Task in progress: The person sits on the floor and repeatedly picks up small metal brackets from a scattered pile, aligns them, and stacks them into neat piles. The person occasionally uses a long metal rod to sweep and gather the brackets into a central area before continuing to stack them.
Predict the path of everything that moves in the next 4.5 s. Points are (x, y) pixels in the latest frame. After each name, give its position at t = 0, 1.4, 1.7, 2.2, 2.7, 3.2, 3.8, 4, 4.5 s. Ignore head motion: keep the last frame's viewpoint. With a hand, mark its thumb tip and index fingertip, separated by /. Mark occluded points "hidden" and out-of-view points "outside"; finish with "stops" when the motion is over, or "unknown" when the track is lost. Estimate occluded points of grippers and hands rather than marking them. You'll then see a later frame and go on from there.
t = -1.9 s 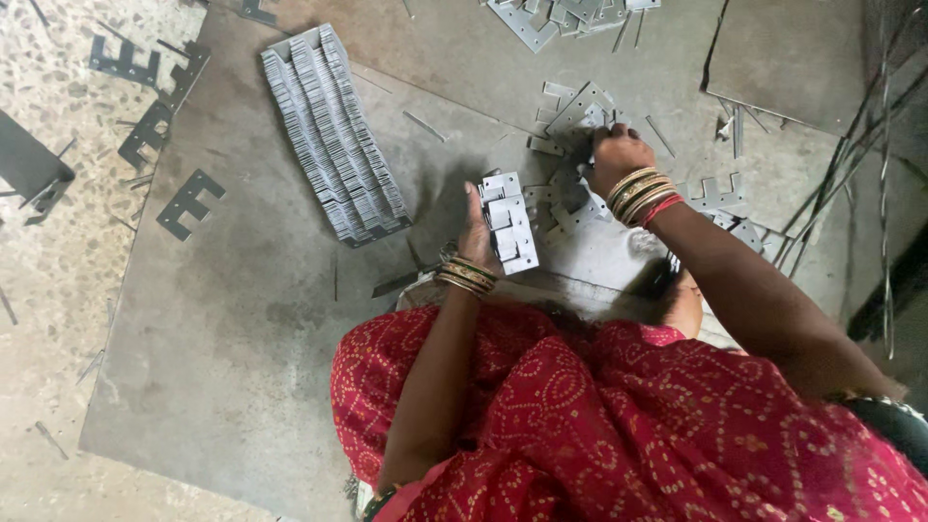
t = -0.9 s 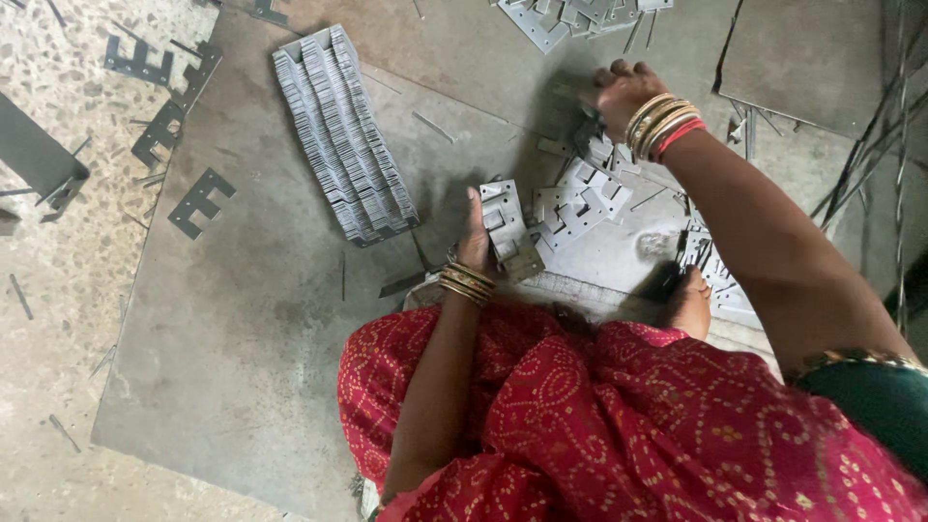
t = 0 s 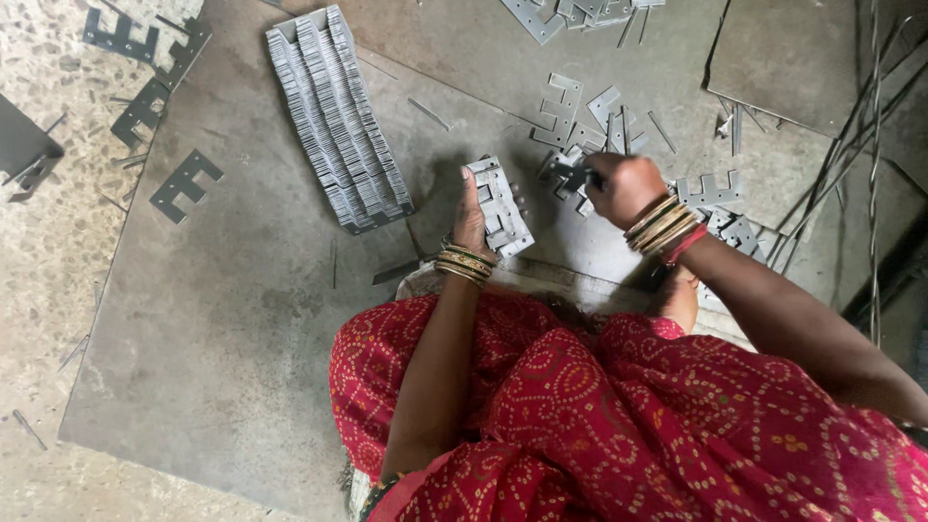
small stack of E-shaped metal brackets: (499, 207) (499, 208) (499, 210) (497, 210) (495, 211) (497, 214) (516, 221) (509, 218) (503, 219)
E-shaped metal bracket: hidden hidden (603, 182) (603, 182) (603, 182) (603, 182) (615, 208) hidden hidden
left hand: (460, 169)/(503, 175) (455, 170)/(506, 174) (452, 175)/(504, 174) (453, 175)/(502, 177) (452, 178)/(500, 183) (455, 178)/(504, 185) (481, 178)/(526, 191) (479, 179)/(519, 191) (451, 176)/(515, 185)
right hand: (592, 189)/(582, 172) (598, 182)/(592, 163) (618, 148)/(616, 122) (634, 149)/(645, 132) (683, 147)/(689, 133) (672, 145)/(695, 126) (633, 191)/(606, 184) (632, 194)/(627, 181) (546, 287)/(541, 261)

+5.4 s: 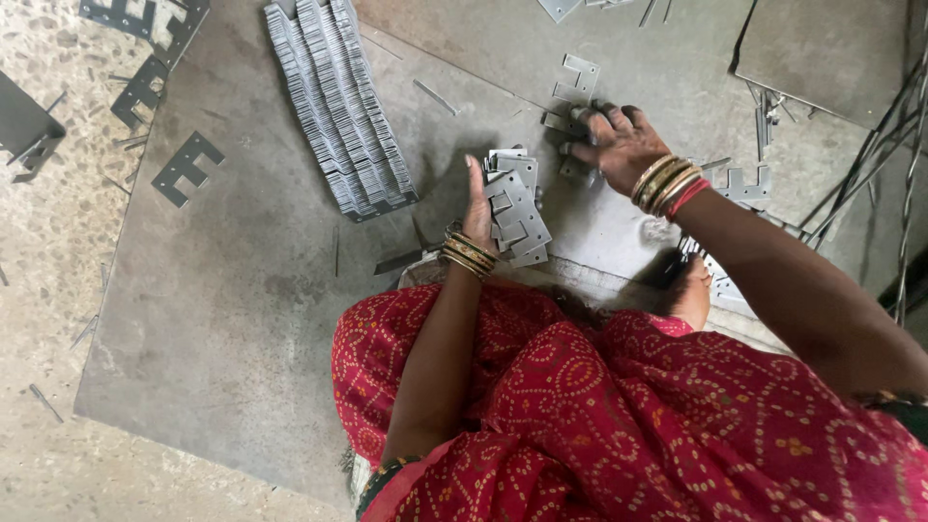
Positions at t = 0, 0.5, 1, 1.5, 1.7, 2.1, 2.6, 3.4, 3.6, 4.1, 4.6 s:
small stack of E-shaped metal brackets: (515, 209) (519, 207) (503, 209) (523, 206) (523, 209) (589, 196) (561, 187) (567, 199) (576, 205) stops
E-shaped metal bracket: (577, 84) (577, 84) (599, 132) hidden hidden hidden hidden hidden hidden hidden hidden
E-shaped metal bracket: (580, 157) (592, 130) hidden hidden hidden hidden hidden hidden hidden hidden hidden
left hand: (463, 162)/(522, 171) (482, 168)/(518, 171) (462, 171)/(512, 180) (506, 174)/(523, 178) (529, 197)/(532, 187) (567, 198)/(573, 181) (516, 150)/(533, 154) (518, 163)/(533, 140) (525, 164)/(535, 136) (554, 178)/(540, 141) (545, 224)/(539, 176)
right hand: (601, 156)/(571, 145) (599, 151)/(586, 122) (612, 159)/(599, 117) (603, 175)/(570, 174) (585, 165)/(558, 136) (580, 226)/(597, 159) (573, 206)/(594, 152) (581, 216)/(608, 158) (573, 228)/(604, 166) (578, 226)/(603, 169) (596, 228)/(616, 177)

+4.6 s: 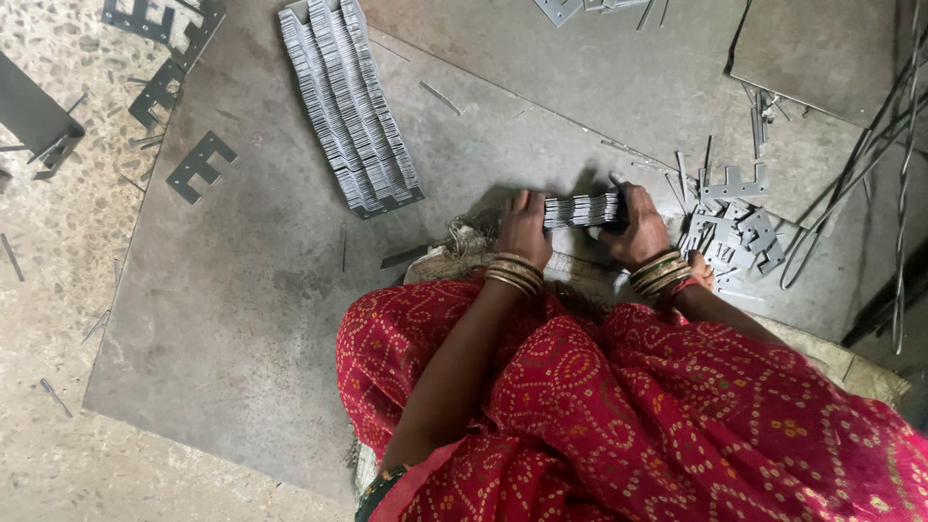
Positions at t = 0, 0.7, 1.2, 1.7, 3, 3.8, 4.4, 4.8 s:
small stack of E-shaped metal brackets: (583, 210) (576, 217) (400, 225) (394, 209) hidden hidden hidden hidden
long twisted metal rod: (908, 152) (908, 152) hidden hidden outside outside outside outside
left hand: (551, 229)/(544, 181) (533, 236)/(538, 176) (395, 248)/(347, 200) (390, 231)/(329, 191) (440, 232)/(368, 174) (411, 217)/(357, 169) (385, 182)/(370, 164) (401, 178)/(391, 169)
right hand: (601, 233)/(621, 183) (596, 242)/(608, 191) (436, 244)/(436, 182) (437, 220)/(447, 161) (694, 274)/(692, 266) (786, 212)/(799, 179) outside outside

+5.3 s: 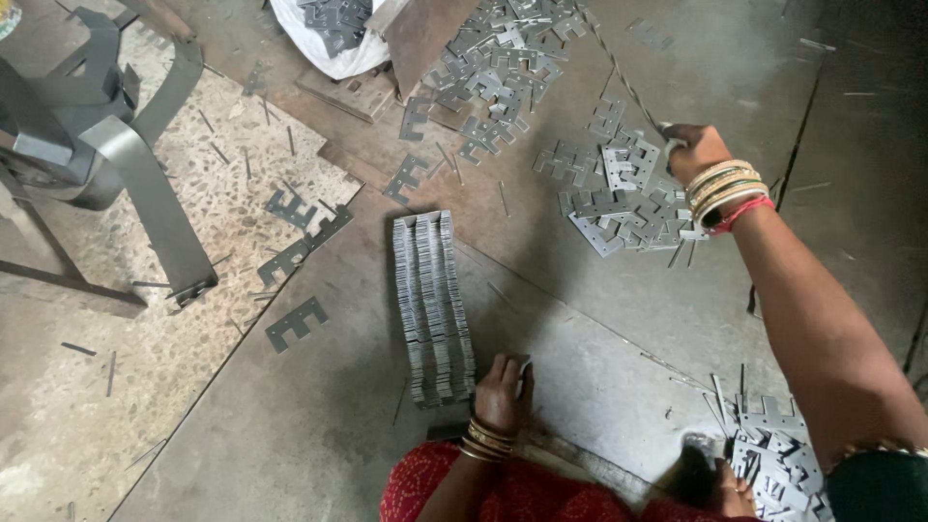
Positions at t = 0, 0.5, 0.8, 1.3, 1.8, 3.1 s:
long twisted metal rod: (624, 75) (687, 171) (691, 143) (617, 168) (657, 213) (670, 270)
loose heap of metal brackets: (500, 70) (500, 86) (515, 78) (515, 66) (523, 74) (553, 103)
left hand: (526, 368)/(522, 361) (537, 377)/(533, 366) (538, 382)/(533, 368) (538, 373)/(529, 366) stops
right hand: (677, 150)/(664, 131) (834, 322)/(824, 292) (799, 279)/(795, 257) (707, 260)/(682, 233) (771, 330)/(752, 298) (769, 378)/(756, 350)

